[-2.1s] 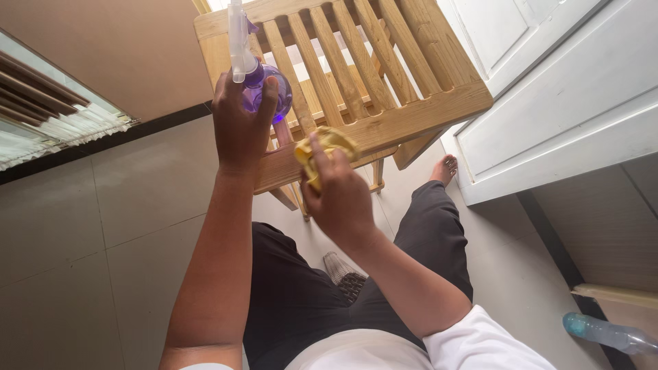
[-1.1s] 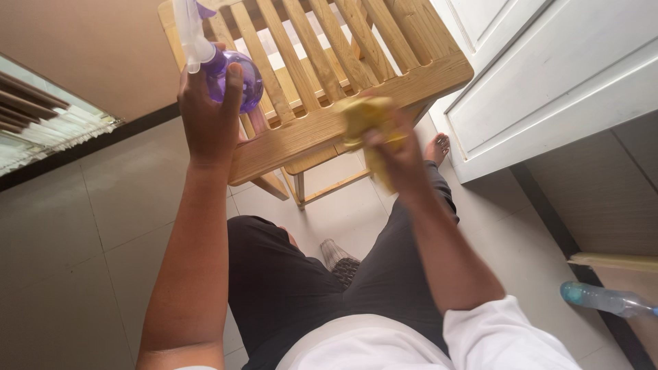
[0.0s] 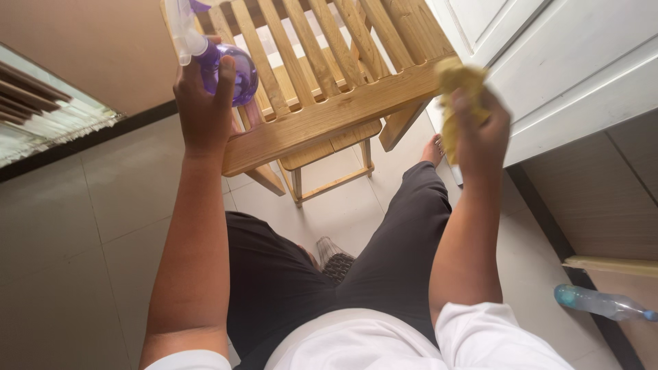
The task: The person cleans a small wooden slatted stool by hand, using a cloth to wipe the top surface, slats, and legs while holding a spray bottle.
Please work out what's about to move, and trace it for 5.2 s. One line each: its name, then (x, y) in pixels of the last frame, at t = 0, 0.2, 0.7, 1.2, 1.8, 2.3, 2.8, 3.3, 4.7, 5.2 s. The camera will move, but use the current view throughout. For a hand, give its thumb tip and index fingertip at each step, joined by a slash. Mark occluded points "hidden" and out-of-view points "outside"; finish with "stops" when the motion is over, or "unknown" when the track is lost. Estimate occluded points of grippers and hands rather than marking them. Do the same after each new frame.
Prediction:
purple spray bottle: (219, 64) (224, 64) (221, 71) (225, 74) (213, 60) (254, 188) (215, 101) (209, 83) stops
yellow cloth: (459, 92) (439, 85) (419, 104) (335, 128) (407, 78) (373, 195) (423, 107) (344, 127) (284, 14) (413, 159)
left hand: (227, 59)/(219, 45) (233, 59)/(220, 41) (230, 64)/(215, 44) (233, 65)/(220, 45) (223, 59)/(212, 42) (266, 184)/(253, 168) (228, 100)/(216, 79) (221, 78)/(211, 61) stops
right hand: (457, 92)/(453, 87) (427, 87)/(441, 81) (413, 113)/(412, 106) (313, 139)/(332, 106) (399, 79)/(408, 57) (363, 215)/(363, 179) (417, 119)/(429, 94) (319, 141)/(342, 117) (276, 19)/(296, 2) (402, 163)/(401, 154)

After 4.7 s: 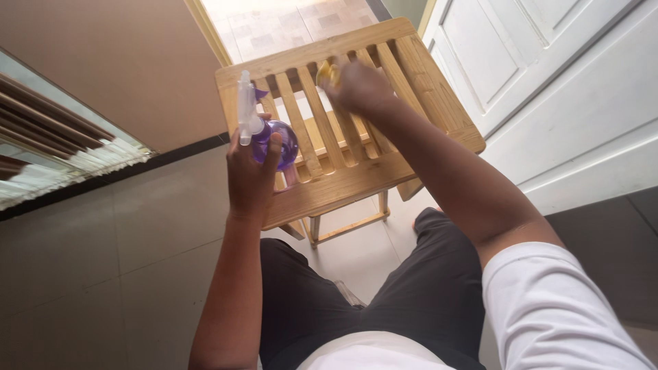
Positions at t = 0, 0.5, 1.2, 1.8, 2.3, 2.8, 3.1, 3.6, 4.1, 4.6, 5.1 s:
yellow cloth: (328, 75) (441, 215) (371, 178) (434, 165) (359, 212) (435, 163) (328, 224) (460, 151) (356, 75) (339, 100) (378, 100)
right hand: (321, 80)/(339, 66) (433, 220)/(429, 208) (360, 193)/(370, 176) (425, 169)/(428, 170) (361, 220)/(355, 220) (427, 170)/(428, 169) (332, 236)/(330, 225) (445, 156)/(455, 149) (347, 94)/(363, 71) (337, 113)/(348, 112) (377, 118)/(388, 100)

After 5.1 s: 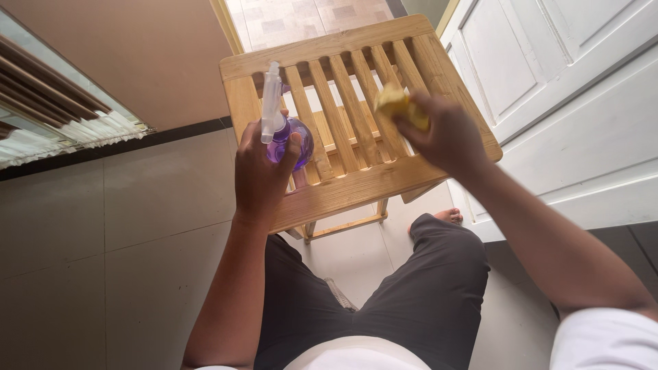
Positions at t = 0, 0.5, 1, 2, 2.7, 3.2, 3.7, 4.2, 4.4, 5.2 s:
yellow cloth: (397, 105) (393, 104) (439, 82) (467, 128) (450, 86) (474, 76) (459, 82) (509, 183) (537, 181) (368, 194)
right hand: (394, 123)/(407, 106) (387, 118)/(399, 112) (433, 92)/(439, 82) (466, 130)/(474, 124) (450, 103)/(456, 91) (467, 85)/(474, 80) (459, 96)/(466, 84) (509, 192)/(521, 180) (525, 179)/(538, 174) (368, 211)/(367, 195)

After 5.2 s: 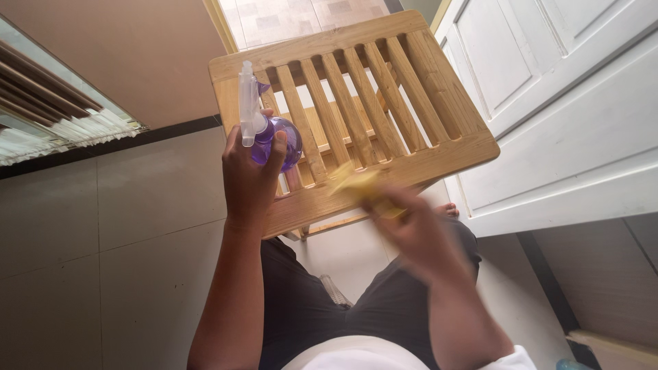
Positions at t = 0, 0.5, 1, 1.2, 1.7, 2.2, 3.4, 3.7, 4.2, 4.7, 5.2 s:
yellow cloth: (362, 190) (368, 167) (406, 168) (505, 137) (345, 200) (475, 149) (411, 24) (459, 85) (335, 192) (489, 139) (298, 225)
right hand: (362, 208)/(361, 191) (349, 184)/(364, 162) (404, 182)/(406, 163) (497, 134)/(506, 128) (332, 223)/(337, 190) (459, 156)/(473, 148) (413, 38)/(416, 22) (453, 92)/(460, 80) (317, 221)/(322, 186) (477, 140)/(494, 131) (293, 258)/(284, 222)

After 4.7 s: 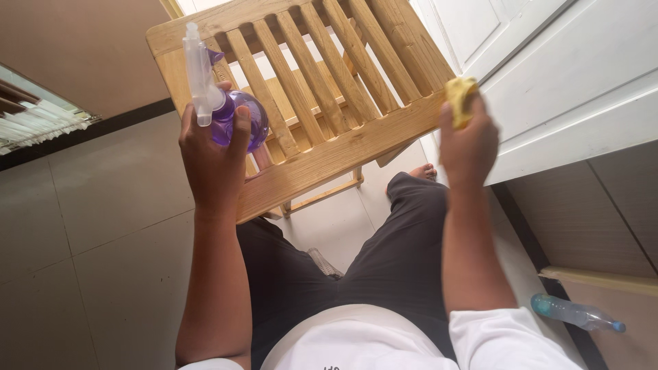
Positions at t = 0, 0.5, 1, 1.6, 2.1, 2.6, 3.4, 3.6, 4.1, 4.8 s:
purple spray bottle: (227, 112) (225, 113) (227, 110) (231, 113) (225, 115) (229, 115) (218, 116) (213, 117) (207, 114) (206, 113)
yellow cloth: (461, 98) (269, 207) (284, 3) (351, 138) (255, 11) (333, 144) (305, 130) (323, 156) (211, 42) (308, 84)
left hand: (243, 107)/(230, 88) (239, 108)/(225, 89) (246, 108)/(227, 89) (245, 108)/(228, 93) (237, 108)/(224, 93) (241, 113)/(220, 94) (231, 114)/(206, 94) (227, 116)/(198, 93) (217, 106)/(191, 91) (219, 107)/(189, 89)
right hand: (448, 100)/(465, 88) (268, 242)/(254, 207) (291, 14)/(303, 7) (354, 159)/(350, 143) (257, 27)/(259, 16) (336, 163)/(338, 147) (308, 156)/(317, 143) (325, 181)/(325, 163) (218, 59)/(231, 56) (304, 90)/(305, 86)

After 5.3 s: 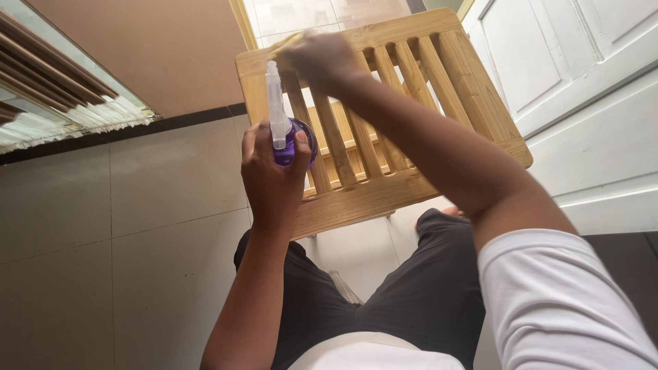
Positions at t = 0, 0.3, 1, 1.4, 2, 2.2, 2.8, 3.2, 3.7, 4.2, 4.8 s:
yellow cloth: (291, 44) (447, 19) (483, 83) (493, 173) (500, 161) (516, 155) (331, 231) (505, 157) (362, 188) (501, 169) (421, 181)
left hand: (301, 134)/(278, 117) (300, 133)/(277, 118) (295, 134)/(276, 116) (291, 133)/(275, 112) (293, 128)/(275, 113) (292, 129)/(275, 109) (291, 130)/(273, 109) (294, 131)/(276, 111) (294, 132)/(277, 113) (301, 135)/(285, 117) (311, 139)/(296, 120)
right hand: (295, 67)/(292, 61) (451, 32)/(452, 26) (482, 93)/(489, 83) (470, 179)/(479, 178) (493, 172)/(492, 170) (509, 151)/(516, 146) (330, 257)/(334, 238) (491, 160)/(508, 148) (348, 209)/(360, 176) (486, 167)/(496, 165) (402, 194)/(426, 161)

